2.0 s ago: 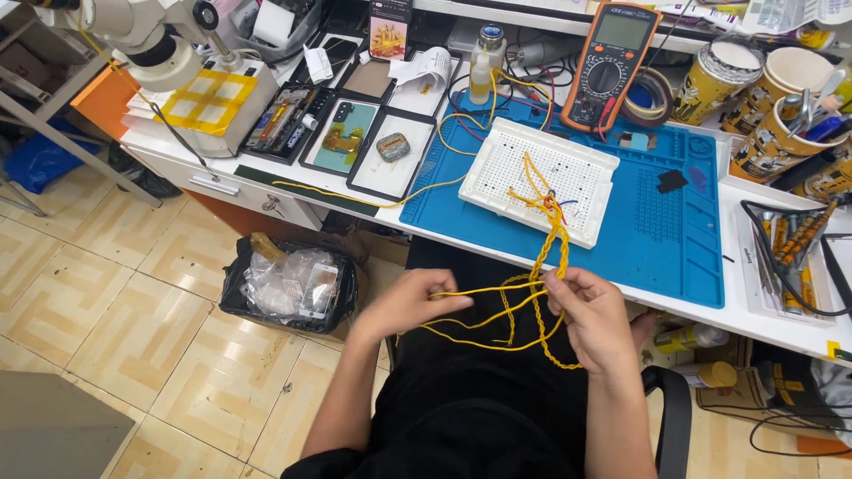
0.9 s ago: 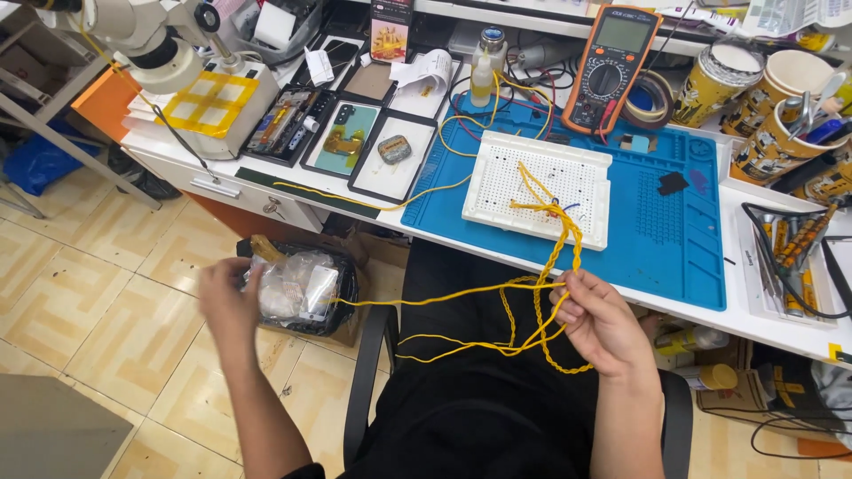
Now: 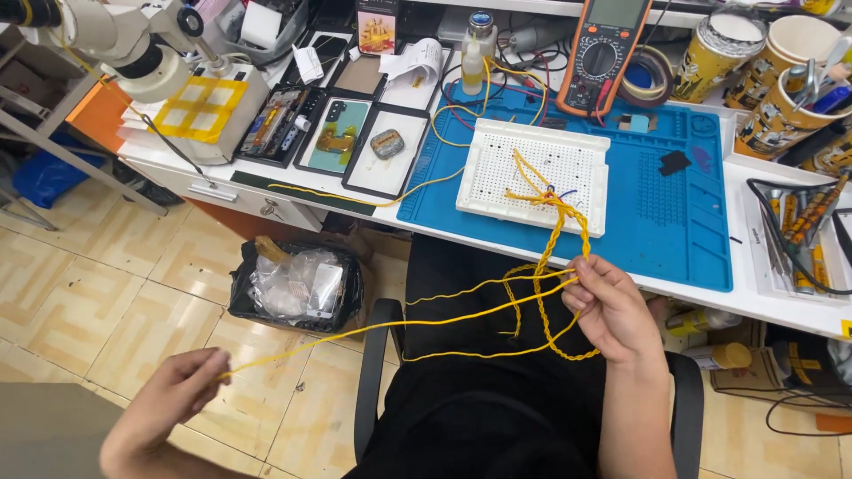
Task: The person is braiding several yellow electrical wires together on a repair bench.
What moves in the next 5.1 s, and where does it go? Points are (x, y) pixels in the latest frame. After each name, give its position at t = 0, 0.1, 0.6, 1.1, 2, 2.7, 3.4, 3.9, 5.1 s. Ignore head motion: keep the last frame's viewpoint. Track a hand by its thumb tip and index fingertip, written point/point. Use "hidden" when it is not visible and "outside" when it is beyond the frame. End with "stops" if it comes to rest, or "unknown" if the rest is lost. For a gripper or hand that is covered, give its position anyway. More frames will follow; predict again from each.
bundle of yellow electrical wires: (562, 278) (563, 279) (535, 271) (533, 271) (526, 276) (533, 273) (536, 274) (537, 275) (531, 271)
left hand: (231, 352)/(226, 386) (201, 352)/(203, 377) (523, 310)/(520, 281) (508, 294)/(517, 276) (510, 283)/(515, 279) (516, 286)/(515, 284) (500, 289)/(515, 283) (500, 284)/(513, 293) (500, 283)/(523, 292)
right hand: (577, 266)/(575, 269) (578, 266)/(575, 268) (527, 271)/(523, 278) (526, 269)/(524, 278) (527, 282)/(528, 263) (528, 286)/(531, 252) (529, 283)/(518, 272) stops

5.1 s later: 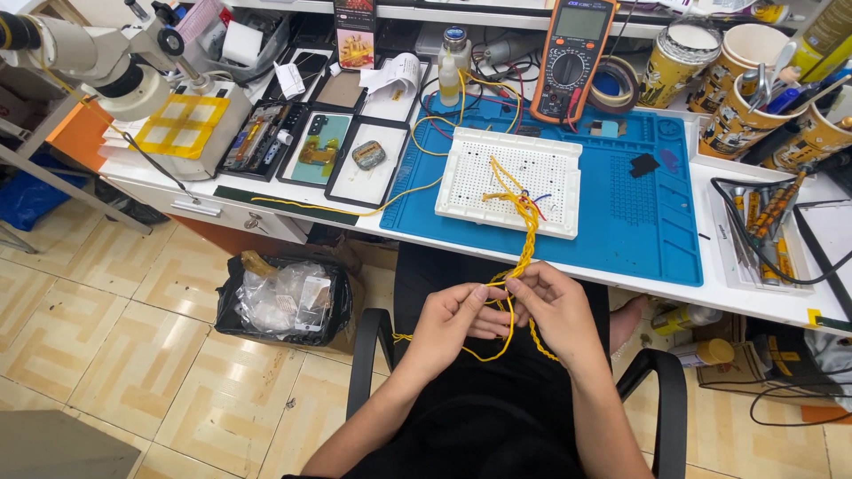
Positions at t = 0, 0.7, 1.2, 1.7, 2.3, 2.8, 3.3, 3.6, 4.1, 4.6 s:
bundle of yellow electrical wires: (515, 275) (525, 282) (541, 287) (521, 289) (520, 279) (520, 284) (509, 286) (505, 284) (504, 280) (515, 283)
left hand: (484, 288)/(508, 297) (509, 311)/(528, 334) (341, 298)/(336, 289) (304, 275)/(306, 256) (511, 317)/(511, 303) (505, 308)/(508, 299) (494, 294)/(499, 284) (488, 289)/(498, 280) (491, 288)/(499, 278) (504, 291)/(510, 281)
right hand: (510, 282)/(508, 280) (529, 273)/(520, 281) (563, 271)/(560, 283) (528, 280)/(521, 286) (514, 277)/(505, 282) (515, 278)/(506, 284) (518, 301)/(506, 269) (514, 299)/(505, 265) (507, 295)/(513, 261) (510, 294)/(513, 256)

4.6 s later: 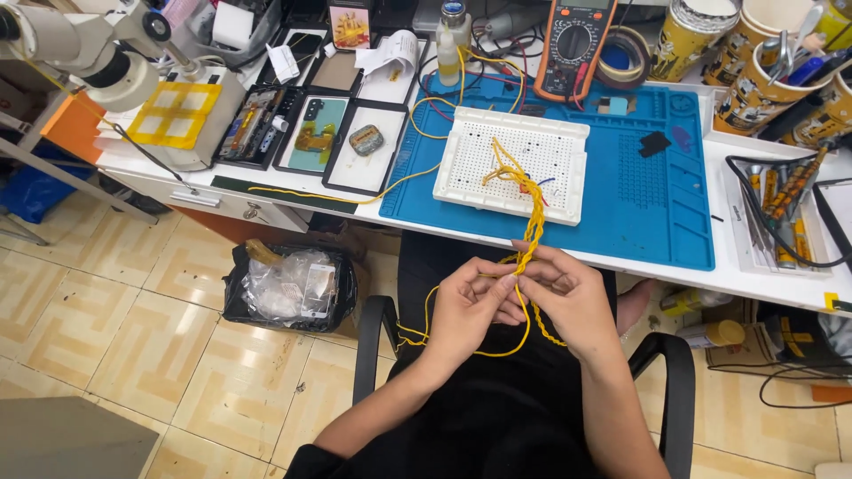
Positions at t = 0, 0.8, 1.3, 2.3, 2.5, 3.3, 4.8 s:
left hand: (510, 277)/(515, 267) (504, 283)/(512, 271) (454, 292)/(452, 283) (460, 302)/(447, 284) (518, 310)/(525, 287) (510, 281)/(509, 281) (506, 271)/(505, 271)
right hand: (516, 280)/(518, 241) (518, 262)/(509, 245) (541, 261)/(528, 243) (525, 271)/(511, 259) (528, 266)/(517, 260) (528, 263)/(517, 249) (514, 286)/(531, 240)

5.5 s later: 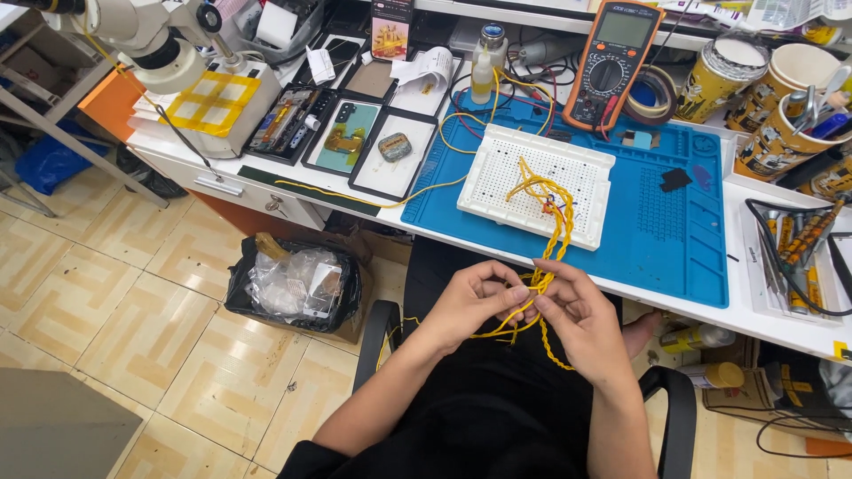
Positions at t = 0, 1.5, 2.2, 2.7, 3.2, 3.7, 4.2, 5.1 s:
left hand: (525, 290)/(524, 285) (519, 292)/(522, 291) (350, 348)/(323, 370) (225, 426)/(234, 404) (181, 340)/(172, 349) (525, 309)/(516, 297) (527, 297)/(525, 288) (528, 296)/(524, 300)
right hand: (539, 298)/(538, 255) (534, 287)/(535, 264) (555, 282)/(561, 260) (542, 285)/(550, 261) (561, 276)/(567, 256) (525, 295)/(523, 273) (534, 293)/(532, 264) (534, 292)/(532, 261)

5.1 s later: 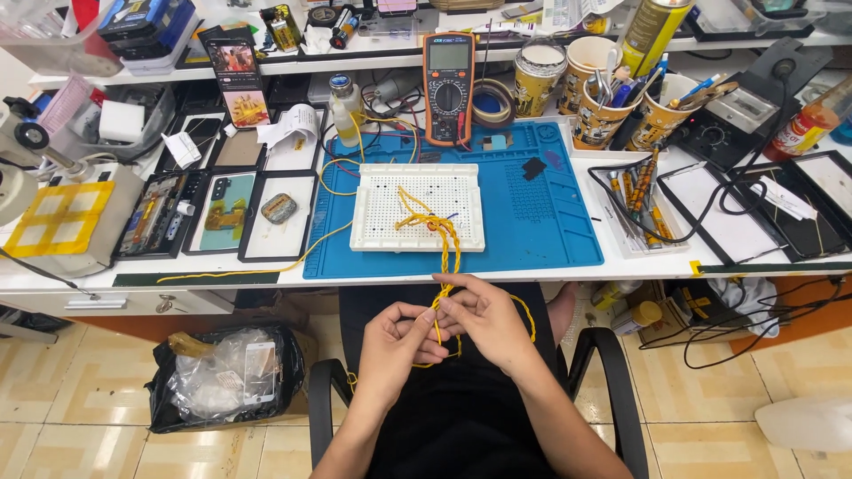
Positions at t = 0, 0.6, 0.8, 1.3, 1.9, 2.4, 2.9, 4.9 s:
left hand: (435, 313)/(435, 317) (445, 320)/(436, 335) (439, 312)/(428, 334) (441, 322)/(415, 345) (443, 358)/(425, 335) (388, 348)/(391, 351) (310, 403)/(294, 419) unknown
right hand: (438, 307)/(430, 278) (441, 314)/(443, 269) (436, 303)/(459, 277) (432, 309)/(437, 307) (424, 323)/(434, 319) (458, 290)/(461, 288) (473, 274)/(477, 274) (457, 280)/(452, 274)

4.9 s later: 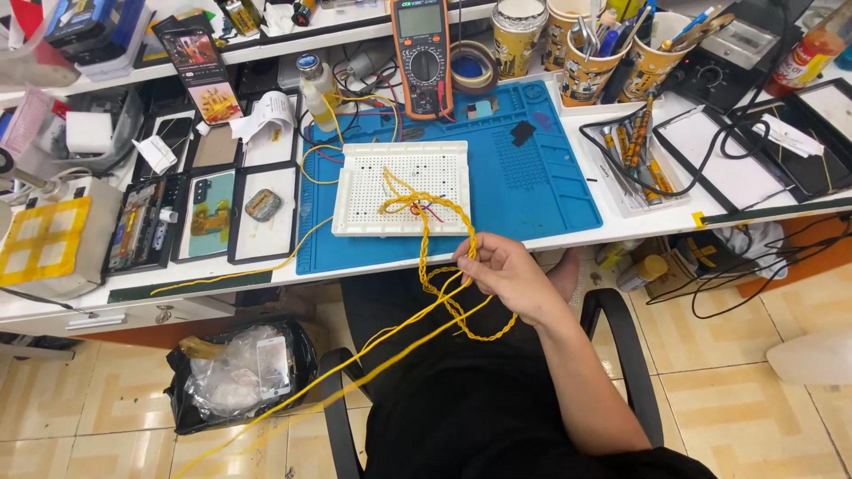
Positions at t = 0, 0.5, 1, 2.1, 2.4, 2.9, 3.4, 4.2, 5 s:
bundle of yellow electrical wires: (450, 286) (457, 271) (458, 257) (448, 282) (440, 284) (436, 285) (430, 290) (437, 288) (429, 291)
right hand: (457, 259)/(453, 254) (503, 221)/(498, 214) (462, 248)/(455, 241) (443, 275)/(446, 238) (442, 292)/(435, 238) (444, 299)/(423, 265) (442, 298)/(426, 271) (440, 310)/(428, 262) (438, 308)/(425, 280)

